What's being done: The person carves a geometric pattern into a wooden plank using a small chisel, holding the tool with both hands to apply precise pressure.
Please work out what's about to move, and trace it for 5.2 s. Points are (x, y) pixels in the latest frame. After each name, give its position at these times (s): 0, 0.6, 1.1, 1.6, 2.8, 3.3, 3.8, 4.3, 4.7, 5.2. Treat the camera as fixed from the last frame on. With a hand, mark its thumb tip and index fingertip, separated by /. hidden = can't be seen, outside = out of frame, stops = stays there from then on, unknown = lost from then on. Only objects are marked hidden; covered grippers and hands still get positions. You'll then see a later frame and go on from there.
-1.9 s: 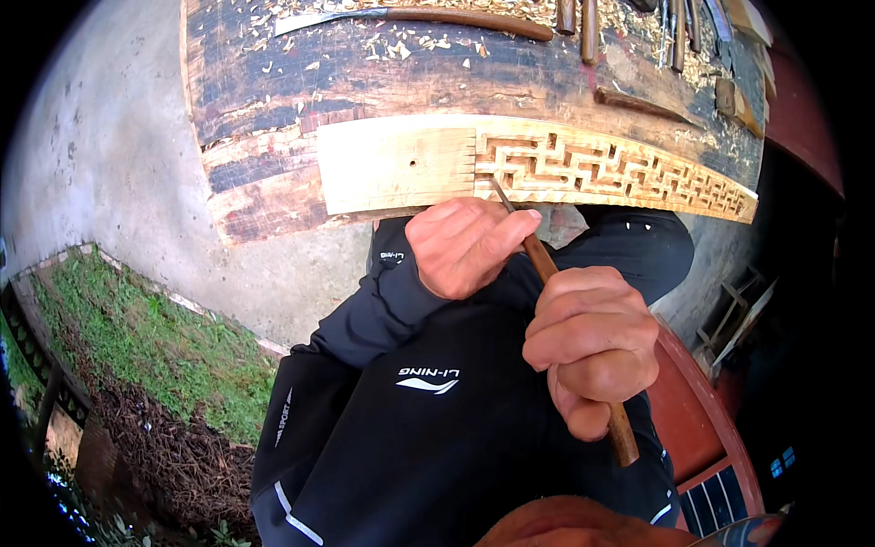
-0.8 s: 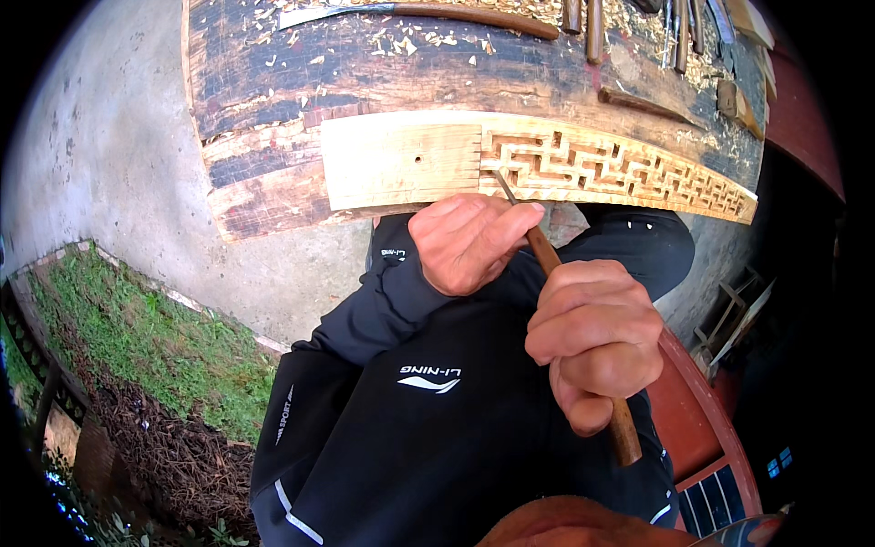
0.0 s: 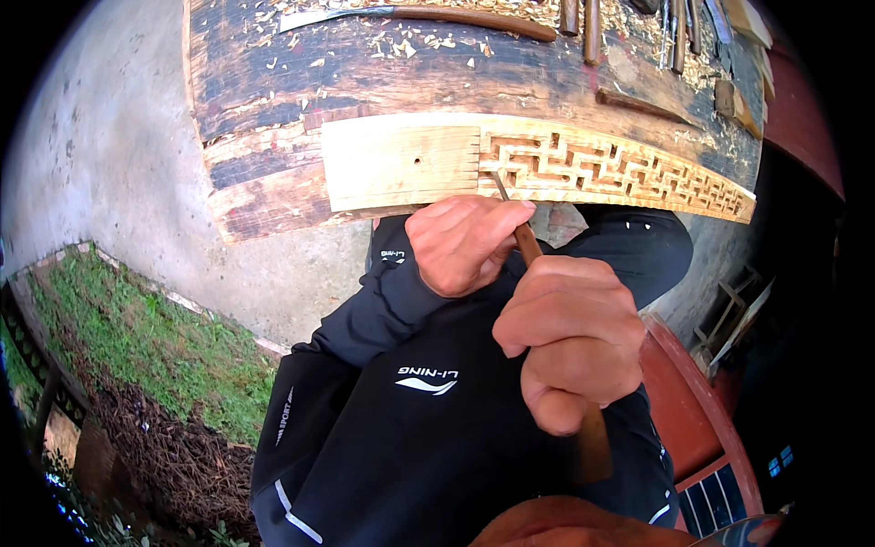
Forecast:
small chisel with brown wooden handle: (539, 273) (570, 256) (591, 234) (559, 280) (576, 236) (572, 296) (571, 281) stops
left hand: (511, 217)/(528, 201) (514, 209)/(537, 182) (525, 206)/(536, 168) (532, 224)/(539, 201) (528, 209)/(532, 166) (529, 232)/(561, 218) (525, 224)/(553, 203) stops
right hand: (548, 452)/(536, 358) (641, 376)/(587, 327) (700, 279)/(613, 289) (604, 424)/(576, 357) (634, 257)/(582, 286) (595, 451)/(591, 380) (628, 450)/(587, 361) (626, 441)/(583, 355) (611, 442)/(577, 354) (607, 445)/(577, 357)

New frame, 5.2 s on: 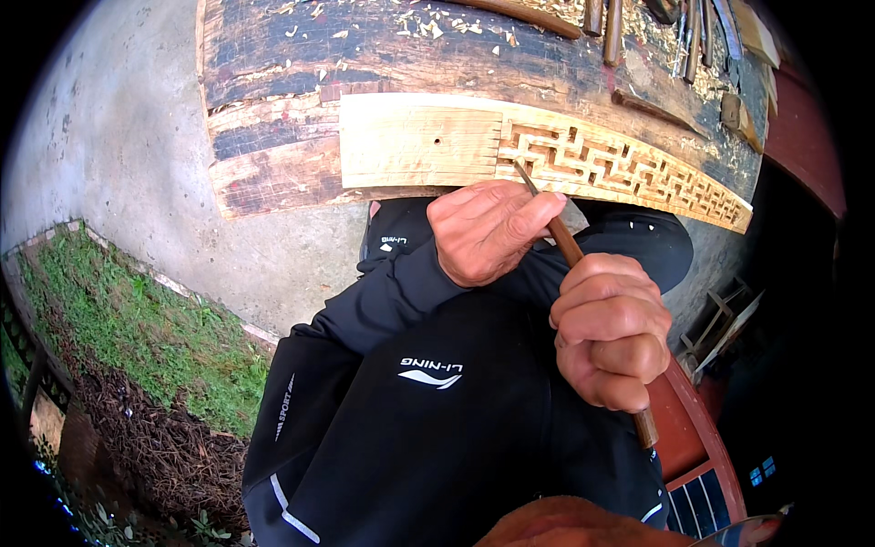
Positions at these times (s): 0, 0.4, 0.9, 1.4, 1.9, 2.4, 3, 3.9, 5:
small chisel with brown wooden handle: (581, 269) (580, 269) (577, 268) (575, 263) (578, 259) (588, 235) (577, 260) (592, 250) (626, 228)
left hand: (541, 218)/(563, 193) (539, 219)/(562, 194) (539, 215)/(560, 193) (525, 208)/(557, 187) (525, 205)/(557, 181) (531, 192)/(550, 169) (542, 210)/(542, 188) (536, 203)/(554, 187) (550, 209)/(569, 164)

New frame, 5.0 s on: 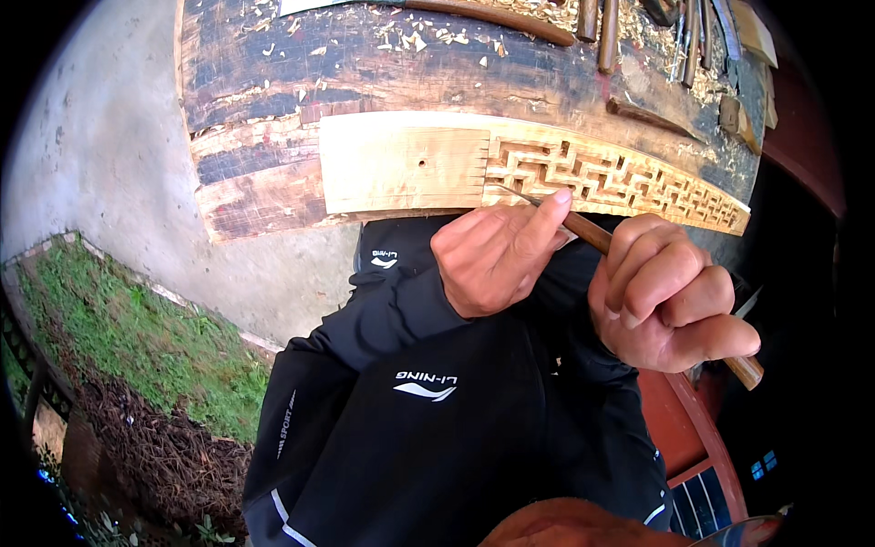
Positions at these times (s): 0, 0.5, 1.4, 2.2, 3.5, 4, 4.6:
small chisel with brown wooden handle: (618, 252) (621, 248) (575, 276) (575, 277) (544, 302) (548, 307) (564, 294)
left hand: (541, 225)/(559, 184) (544, 222)/(550, 178) (541, 240)/(546, 209) (542, 244)/(540, 207) (518, 245)/(534, 228) (479, 236)/(528, 226) (509, 238)/(532, 216)
right hand: (752, 360)/(667, 317) (762, 365)/(655, 304) (646, 451)/(599, 357) (629, 432)/(588, 343) (545, 472)/(554, 374) (591, 461)/(570, 381) (595, 421)/(581, 359)

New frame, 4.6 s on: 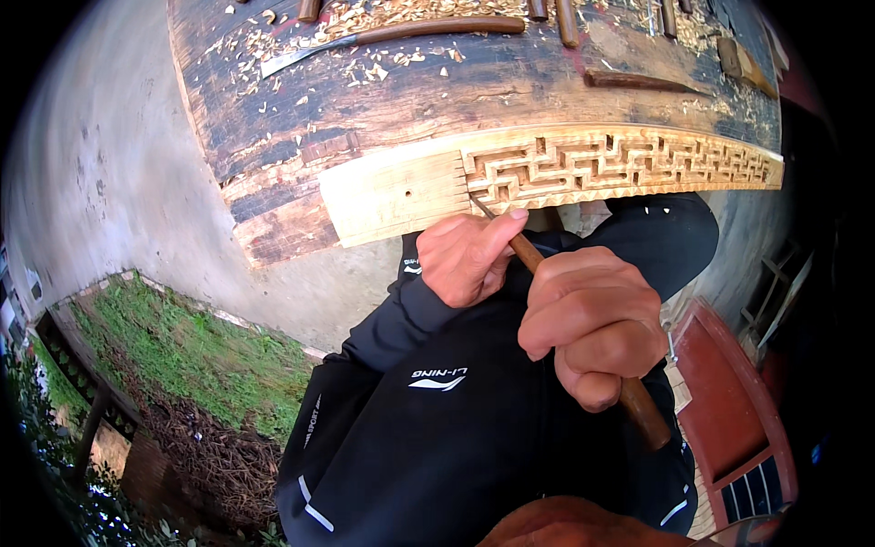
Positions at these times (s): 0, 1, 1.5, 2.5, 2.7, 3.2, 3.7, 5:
small chisel with brown wooden handle: (551, 282) (544, 291) (527, 280) (632, 226) (628, 218) (621, 209) (608, 200) (642, 197)
left hand: (507, 233)/(520, 208) (504, 231)/(525, 212) (504, 228)/(507, 204) (570, 200)/(584, 154) (564, 198)/(585, 153) (561, 194)/(578, 146) (571, 192)/(563, 138) (580, 196)/(580, 139)
right hand: (566, 411)/(569, 346) (537, 403)/(547, 357) (518, 385)/(519, 336) (738, 438)/(673, 302) (756, 420)/(671, 291) (763, 402)/(668, 276) (731, 367)/(643, 265) (790, 331)/(697, 269)

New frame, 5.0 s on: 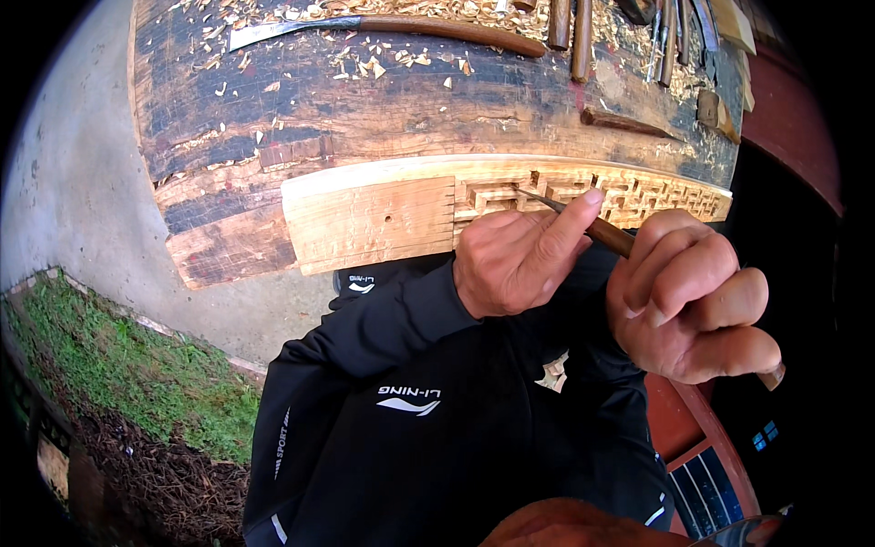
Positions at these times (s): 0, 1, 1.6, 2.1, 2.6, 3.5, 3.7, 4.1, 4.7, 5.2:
small chisel with brown wooden handle: (640, 253) (595, 290) (617, 305) (633, 306) (633, 298) (610, 328) (614, 318) (623, 298) (623, 285) (636, 279)
left hand: (556, 231)/(583, 185) (554, 256)/(582, 226) (565, 246)/(593, 240) (562, 250)/(612, 240) (547, 252)/(604, 240) (545, 268)/(590, 259) (540, 258)/(592, 248) (540, 249)/(590, 229) (542, 244)/(583, 217) (559, 245)/(593, 218)
right hand: (758, 378)/(688, 326) (643, 472)/(619, 363) (702, 467)/(655, 385) (714, 444)/(667, 387) (728, 401)/(674, 371) (660, 446)/(627, 389) (674, 444)/(635, 383) (696, 442)/(653, 362) (697, 441)/(662, 350) (713, 389)/(665, 338)

